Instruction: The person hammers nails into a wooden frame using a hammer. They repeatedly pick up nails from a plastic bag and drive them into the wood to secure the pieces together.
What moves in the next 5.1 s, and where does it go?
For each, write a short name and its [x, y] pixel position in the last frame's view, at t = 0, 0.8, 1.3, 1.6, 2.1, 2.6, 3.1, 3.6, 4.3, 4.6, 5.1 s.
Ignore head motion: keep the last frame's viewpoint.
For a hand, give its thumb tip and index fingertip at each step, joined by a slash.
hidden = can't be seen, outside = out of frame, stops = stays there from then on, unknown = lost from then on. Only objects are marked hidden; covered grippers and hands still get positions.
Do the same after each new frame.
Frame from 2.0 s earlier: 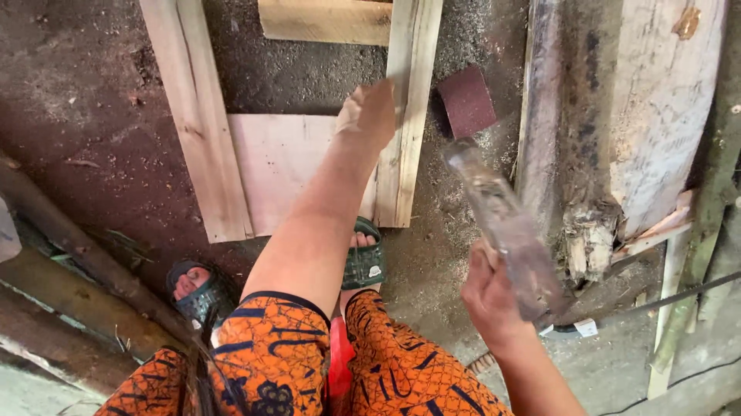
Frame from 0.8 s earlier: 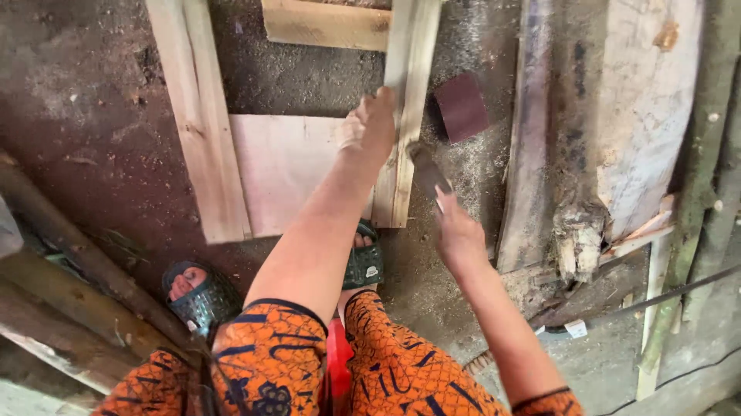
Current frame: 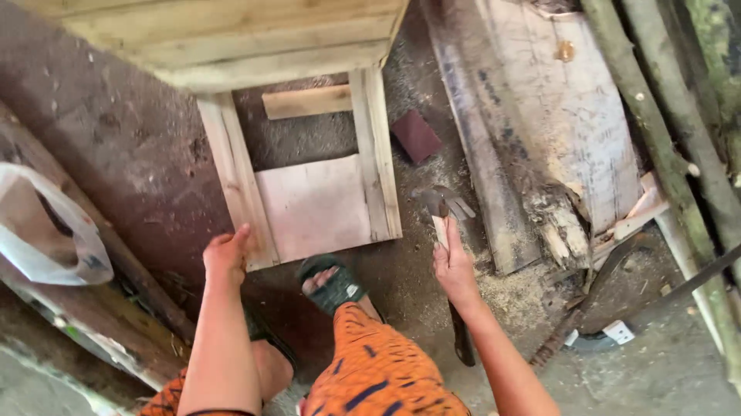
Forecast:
claw hammer: [441, 229] [426, 236] [426, 213] [425, 223] [452, 194] [442, 161] [442, 161] [451, 205] [490, 265] [497, 283] [480, 258]
wooden chair frame with plywood panel: [310, 194] [310, 191] [294, 185] [303, 182] [308, 185] [311, 183] [323, 186] [314, 193] [319, 192] [327, 189] [297, 194]
left hand: [252, 229]/[238, 239] [246, 248]/[242, 265] [346, 191]/[351, 172] [387, 162]/[399, 131] [368, 190]/[366, 179] [335, 200]/[335, 194] [296, 191]/[294, 184] [273, 247]/[243, 252] [283, 247]/[263, 237] [324, 211]/[311, 196] [370, 142]/[356, 148]
right hand: [438, 243]/[450, 215] [424, 252]/[429, 221] [431, 226]/[425, 210] [435, 232]/[429, 215] [462, 208]/[460, 187] [396, 162]/[392, 156] [394, 164]/[397, 161] [464, 241]/[472, 218] [481, 303]/[477, 305] [489, 324]/[488, 320] [481, 293]/[478, 295]

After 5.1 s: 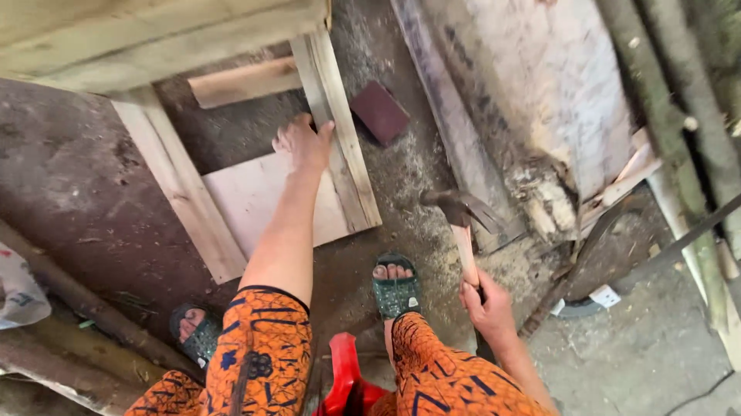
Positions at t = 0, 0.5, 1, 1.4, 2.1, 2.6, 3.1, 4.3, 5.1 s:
claw hammer: [464, 245] [446, 249] [415, 239] [416, 232] [407, 231] [395, 221] [419, 206] [437, 207] [419, 198]
wooden chair frame with plywood panel: [255, 194] [246, 209] [253, 212] [253, 216] [254, 216] [254, 214] [260, 215] [281, 203] [281, 203]
left hand: [331, 125]/[316, 133] [332, 161]/[314, 158] [346, 162]/[334, 148] [340, 144]/[334, 148] [344, 152]/[337, 148] [342, 151]/[336, 141] [342, 140]/[333, 138] [378, 247]/[373, 214] [368, 251]/[370, 214]
right hand: [467, 286]/[463, 288] [450, 283]/[449, 266] [421, 265]/[420, 247] [419, 258]/[419, 244] [425, 253]/[423, 240] [419, 250]/[411, 227] [431, 230]/[428, 215] [433, 242]/[431, 221] [430, 234]/[426, 210]

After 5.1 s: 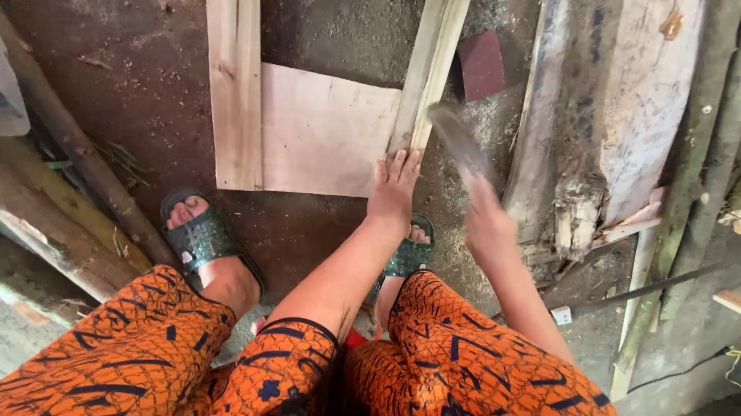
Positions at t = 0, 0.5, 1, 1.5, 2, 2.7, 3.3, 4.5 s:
claw hammer: [472, 171] [535, 208] [508, 190] [490, 220] [441, 265] [427, 245] [468, 256] hidden
wooden chair frame with plywood panel: [326, 118] [326, 118] [326, 118] [317, 123] [318, 129] [311, 124] [316, 125] [346, 130]
left hand: [402, 204]/[420, 168] [398, 198]/[419, 168] [399, 201]/[417, 174] [395, 203]/[373, 209] [403, 212]/[374, 205] [398, 190]/[366, 156] [394, 186]/[381, 176] [260, 153]/[252, 157]
right hand: [482, 208]/[483, 184] [480, 241]/[494, 226] [487, 227]/[499, 203] [478, 257]/[493, 229] [445, 296]/[461, 265] [451, 281]/[442, 257] [459, 287]/[472, 252] [433, 184]/[443, 167]

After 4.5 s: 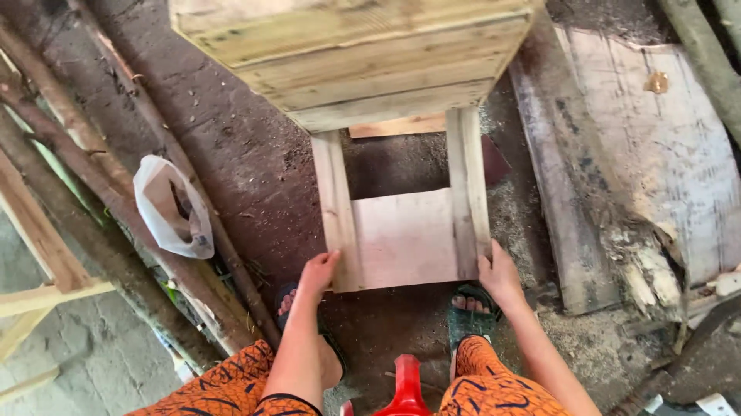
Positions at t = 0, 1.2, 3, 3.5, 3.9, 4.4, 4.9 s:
claw hammer: hidden [531, 339] [531, 339] [531, 339] [531, 339] [552, 324] [563, 320]
wooden chair frame with plywood panel: [403, 226] [388, 215] stops
left hand: [338, 252]/[335, 257] [187, 226]/[187, 230] unknown
right hand: [478, 255]/[487, 240] [468, 317]/[462, 313] unknown

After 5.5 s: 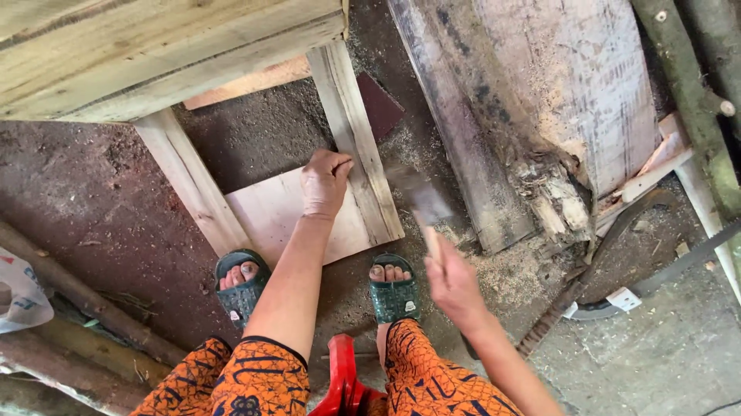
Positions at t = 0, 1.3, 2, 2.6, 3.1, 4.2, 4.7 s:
claw hammer: [430, 235] [317, 202] [379, 190] [361, 178] [359, 181] [337, 181] [301, 172]
right hand: [426, 256]/[422, 242] [424, 239]/[430, 216] [426, 250]/[431, 226] [413, 241]/[417, 216] [407, 239]/[411, 213] [397, 236]/[401, 212] [395, 236]/[398, 210]

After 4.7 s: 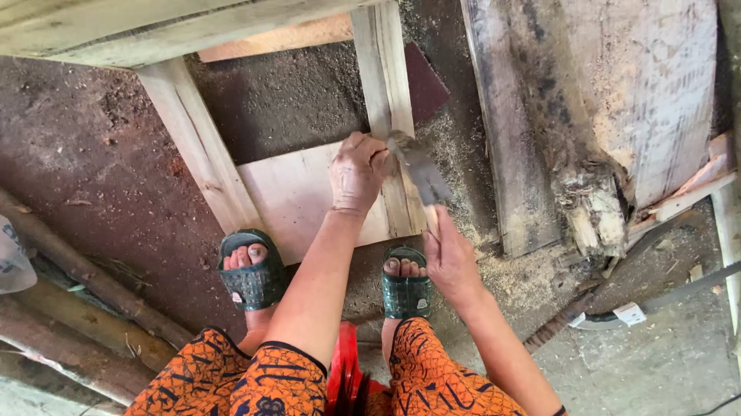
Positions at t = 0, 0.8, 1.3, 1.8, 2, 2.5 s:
claw hammer: [431, 210] [424, 205] [433, 212] [435, 215] [442, 220] [440, 241]
wooden chair frame with plywood panel: [292, 185] [292, 185] [292, 185] [276, 183] [342, 186] [313, 184]
left hand: [385, 152]/[383, 153] [382, 152]/[380, 152] [384, 153]/[383, 150] [378, 133]/[363, 124] [314, 121]/[309, 111] [223, 178]/[197, 182]
right hand: [424, 236]/[429, 207] [426, 237]/[427, 211] [433, 235]/[435, 211] [434, 243]/[441, 215] [437, 251]/[448, 224] [432, 276]/[439, 249]

